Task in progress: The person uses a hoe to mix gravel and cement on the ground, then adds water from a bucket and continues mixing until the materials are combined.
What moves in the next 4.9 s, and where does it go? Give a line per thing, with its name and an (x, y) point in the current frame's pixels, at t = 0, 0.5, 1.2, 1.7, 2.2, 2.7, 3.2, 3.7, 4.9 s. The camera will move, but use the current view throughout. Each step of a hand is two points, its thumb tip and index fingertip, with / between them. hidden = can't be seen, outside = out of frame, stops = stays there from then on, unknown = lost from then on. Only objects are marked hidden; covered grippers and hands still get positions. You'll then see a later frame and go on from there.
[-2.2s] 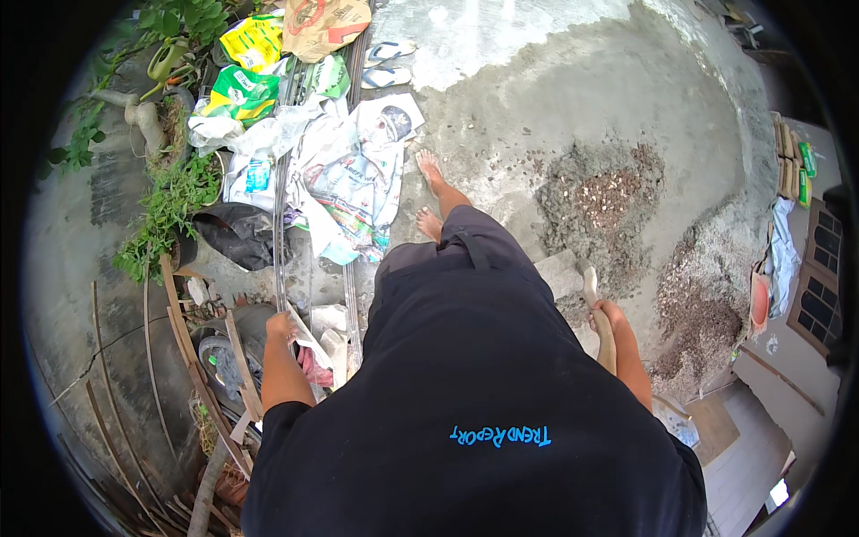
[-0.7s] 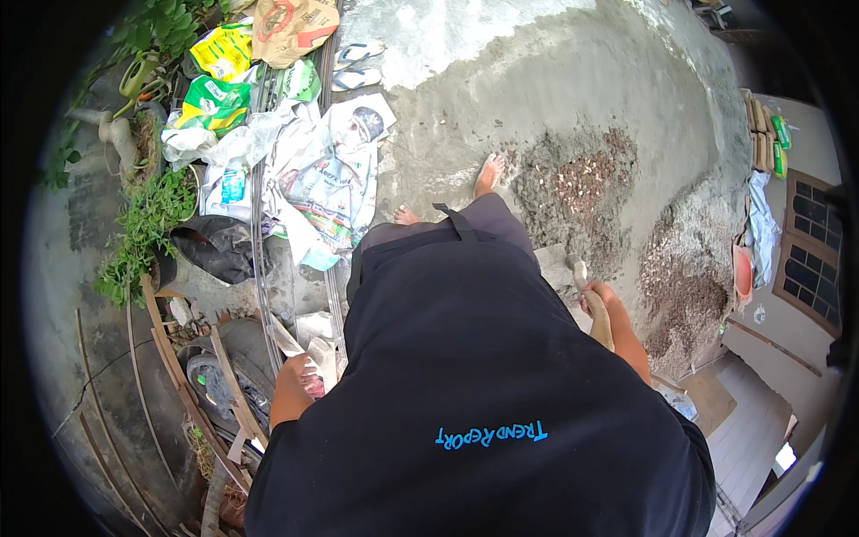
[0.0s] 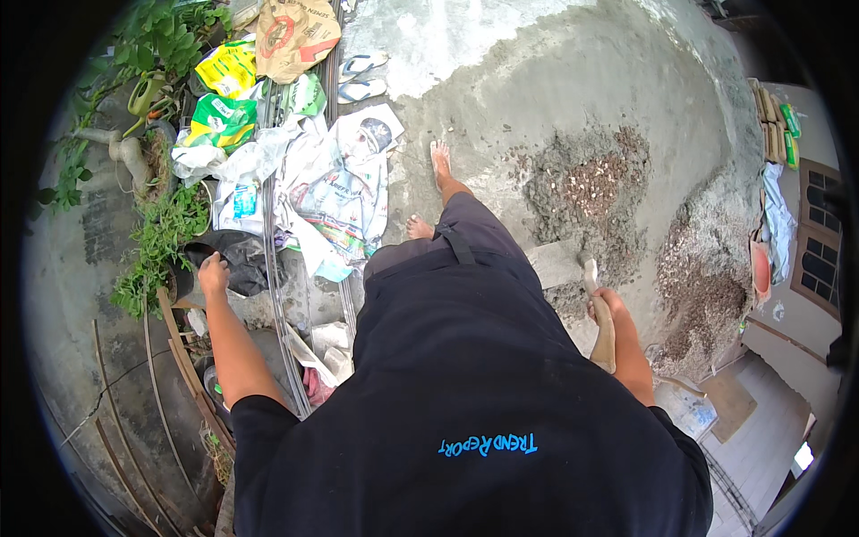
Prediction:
wooden-handled hoe: (597, 298) (577, 305) (581, 301) (590, 243) (571, 192) (540, 136) (525, 139) (581, 160) (600, 184)
left hand: (216, 251)/(220, 254) (226, 298)/(233, 301) (395, 91)/(389, 99) (429, 21)/(420, 29) outside/(645, 3) (635, 92)/(627, 115) (582, 120)/(569, 124) (647, 154)/(638, 155) (659, 169)/(653, 173)
right hand: (595, 292)/(589, 295) (576, 300)/(569, 302) (580, 297)/(573, 300) (593, 236)/(586, 237) (582, 191)/(572, 187) (547, 147)/(540, 145) (506, 145)/(497, 140) (553, 163)/(546, 160) (573, 186)/(563, 183)

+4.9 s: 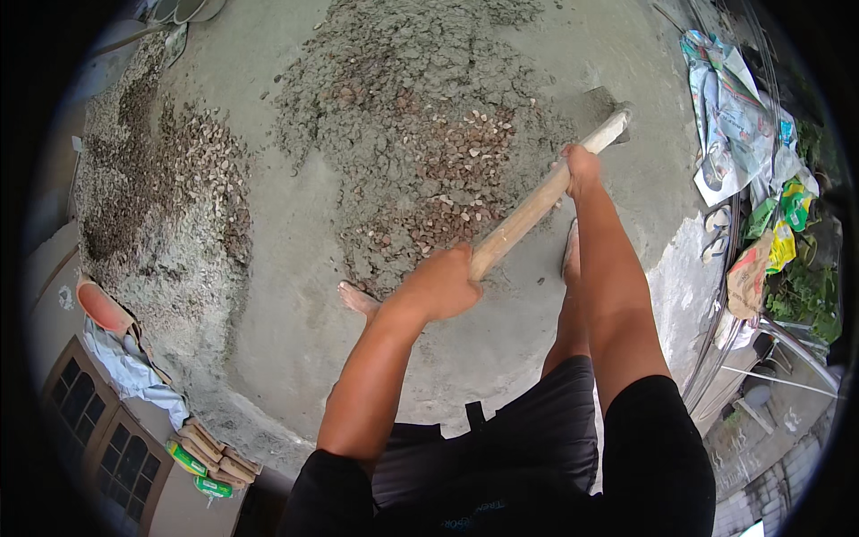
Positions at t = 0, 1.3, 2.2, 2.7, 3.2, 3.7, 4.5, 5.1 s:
wooden-handled hoe: (562, 175) (497, 178) (429, 160) (418, 100) (438, 219) (395, 232) (465, 295) (670, 235)
left hand: (470, 288)/(464, 268) (402, 353)/(399, 344) (415, 326)/(411, 312) (417, 279)/(413, 265) (421, 400)/(418, 391) (418, 428)/(416, 413) (377, 430)/(378, 420) (619, 291)/(616, 285)
right hand: (565, 153)/(569, 154) (466, 179)/(485, 171) (424, 148)/(434, 148) (396, 73)/(410, 68) (409, 234)/(423, 218) (379, 260)/(388, 247) (426, 310)/(441, 295) (672, 210)/(672, 216)

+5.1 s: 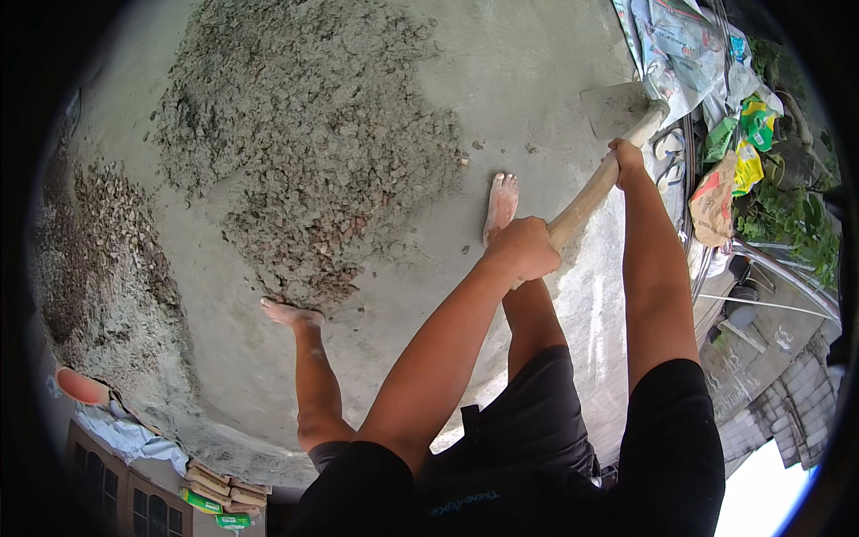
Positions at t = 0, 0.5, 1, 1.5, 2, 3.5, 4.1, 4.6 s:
wooden-handled hoe: (607, 175) (396, 257) (442, 247) (447, 230) (280, 253) (256, 313) (284, 237) (193, 293)
left hand: (540, 261)/(539, 252) (292, 386)/(293, 364) (351, 422)/(351, 387) (350, 438)/(360, 401) (92, 354)/(101, 326) (89, 396)/(93, 376) (151, 388)/(162, 358) (76, 400)/(76, 381)
right hand: (607, 142)/(609, 149) (424, 214)/(443, 216) (443, 194)/(450, 197) (461, 180)/(474, 180) (329, 215)/(354, 225) (256, 284)/(282, 286) (310, 203)/(331, 207) (140, 307)/(167, 282)

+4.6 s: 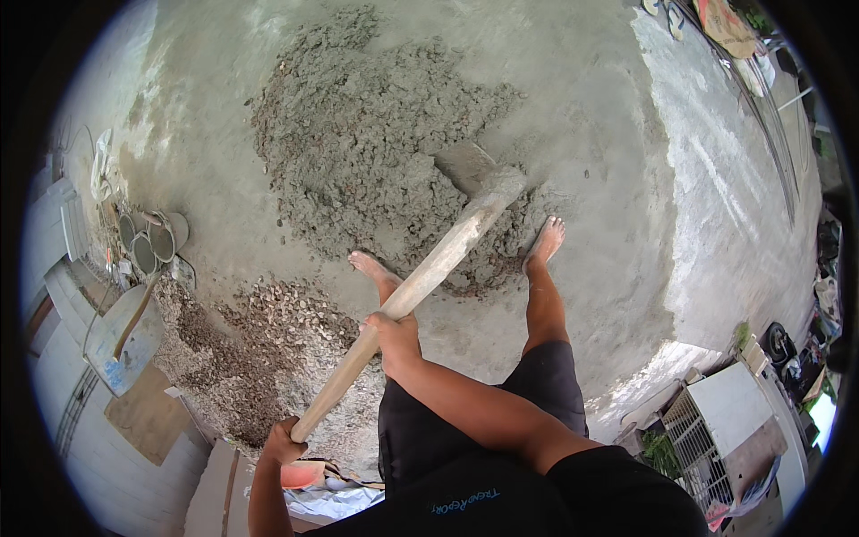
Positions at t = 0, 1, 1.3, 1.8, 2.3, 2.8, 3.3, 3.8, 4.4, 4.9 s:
wooden-handled hoe: (409, 293) (331, 252) (493, 218) (601, 242) (490, 292) (309, 283) (520, 360) (491, 362) (312, 300) (521, 356)
left hand: (306, 445)/(304, 429) (268, 413)/(265, 404) (369, 359)/(369, 346) (522, 316)/(524, 307) (402, 400)/(394, 375) (140, 357)/(142, 354) (439, 372)/(446, 365) (418, 381)/(418, 365) (127, 340)/(129, 337) (433, 383)/(441, 372)
right hand: (372, 313)/(387, 289) (302, 266)/(312, 259) (483, 211)/(491, 207) (613, 215)/(615, 221) (497, 257)/(495, 256) (273, 292)/(281, 290) (546, 340)/(546, 345) (514, 345)/(514, 348) (285, 306)/(297, 297) (545, 328)/(546, 327)

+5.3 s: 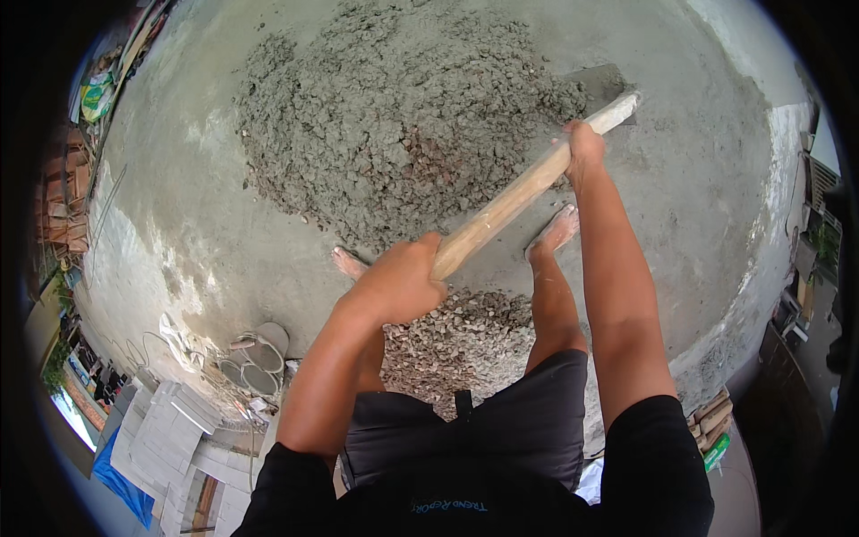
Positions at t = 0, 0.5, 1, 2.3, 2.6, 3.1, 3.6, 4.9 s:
wooden-handled hoe: (557, 160) (364, 278) (593, 199) (607, 255) (460, 252) (282, 310) (542, 324) (420, 307)
left hand: (438, 286)/(431, 260) (253, 442)/(253, 433) (492, 299)/(492, 268) (512, 337)/(510, 312) (314, 346)/(318, 318) (171, 428)/(168, 426) (379, 416)/(386, 389) (267, 352)/(255, 313)
right hand: (567, 124)/(572, 129) (327, 290)/(345, 279) (605, 161)/(606, 168) (618, 223)/(618, 227) (484, 215)/(487, 216) (236, 345)/(259, 319) (579, 271)/(579, 271) (467, 273)/(466, 273)

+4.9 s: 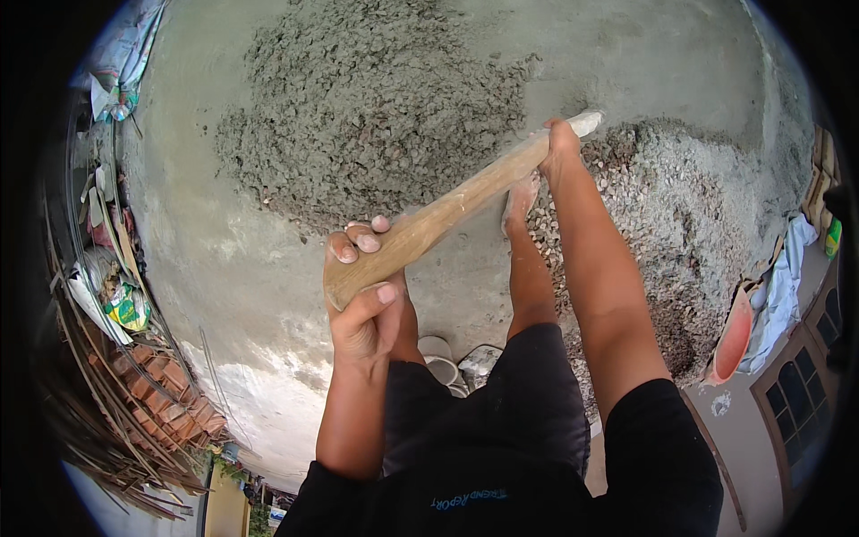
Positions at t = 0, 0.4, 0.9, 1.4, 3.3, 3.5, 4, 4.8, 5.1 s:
wooden-handled hoe: (530, 154) (363, 243) (536, 242) (427, 225) (405, 359) (446, 357) (365, 327) (385, 303) (327, 342)
left hand: (392, 294)/(346, 254) (142, 438)/(131, 406) (314, 295)/(319, 268) (233, 326)/(209, 276) (231, 435)/(219, 402) (324, 407)/(316, 383) (245, 382)/(237, 360) (270, 372)/(265, 354) (234, 423)/(229, 407)
right hand: (546, 121)/(546, 128) (341, 229)/(360, 224) (544, 219)/(544, 218) (460, 193)/(456, 194) (407, 322)/(407, 317) (468, 319)/(467, 314) (389, 289)/(390, 285) (422, 262)/(430, 260) (324, 322)/(337, 311)

